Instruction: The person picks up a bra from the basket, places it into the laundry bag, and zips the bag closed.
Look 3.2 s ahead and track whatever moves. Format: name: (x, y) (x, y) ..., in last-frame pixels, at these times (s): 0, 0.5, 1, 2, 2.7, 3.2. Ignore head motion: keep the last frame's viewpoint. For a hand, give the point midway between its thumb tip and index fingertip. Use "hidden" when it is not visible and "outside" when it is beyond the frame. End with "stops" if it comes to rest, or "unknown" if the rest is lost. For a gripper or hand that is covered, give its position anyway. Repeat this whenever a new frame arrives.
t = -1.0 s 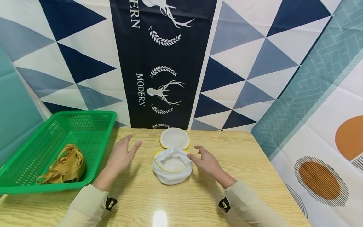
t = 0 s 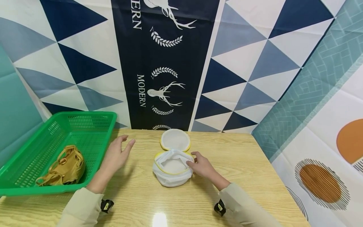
left hand: (136, 137) (130, 134) (116, 133) (80, 134) (60, 143) (58, 149)

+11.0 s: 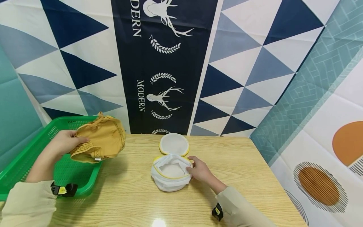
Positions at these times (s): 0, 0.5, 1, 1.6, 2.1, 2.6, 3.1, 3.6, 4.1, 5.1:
mustard yellow bra: (100, 140) (110, 140) (117, 140) (125, 141) (129, 143) (134, 144) (138, 146) (140, 147) (144, 147) (155, 148)
left hand: (94, 138) (103, 137) (111, 136) (119, 138) (124, 139) (127, 140) (131, 141) (136, 145) (140, 144) (150, 143)

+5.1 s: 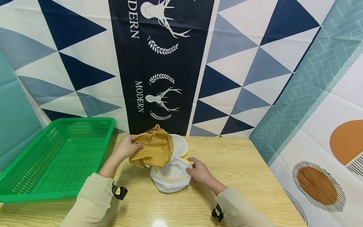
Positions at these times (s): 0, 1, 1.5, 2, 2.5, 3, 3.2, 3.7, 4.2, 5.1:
mustard yellow bra: (153, 148) (162, 148) (166, 149) (169, 153) (170, 156) (171, 158) (171, 159) (173, 160) (174, 162) (174, 164)
left hand: (149, 143) (157, 142) (161, 143) (164, 144) (167, 146) (170, 146) (170, 146) (174, 148) (175, 150) (175, 153)

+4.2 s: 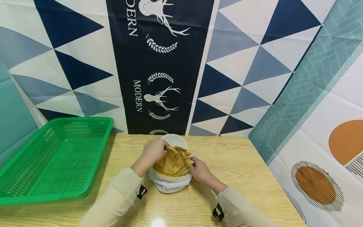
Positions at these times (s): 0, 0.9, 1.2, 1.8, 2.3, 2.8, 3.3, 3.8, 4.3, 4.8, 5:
left hand: (174, 150) (174, 154) (175, 155) (176, 155) (176, 155) (176, 156) (179, 150) (159, 145) (157, 154) (162, 156) (163, 157)
right hand: (195, 164) (194, 164) (195, 163) (194, 162) (195, 161) (193, 156) (191, 157) (191, 158) (191, 158) (190, 159) (189, 162)

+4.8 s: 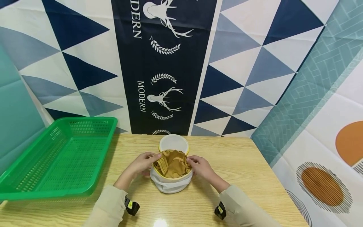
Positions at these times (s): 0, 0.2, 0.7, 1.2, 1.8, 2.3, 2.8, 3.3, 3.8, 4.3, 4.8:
left hand: (165, 156) (166, 156) (168, 157) (168, 156) (169, 159) (170, 158) (167, 157) (168, 159) (171, 159) (172, 161) (172, 162)

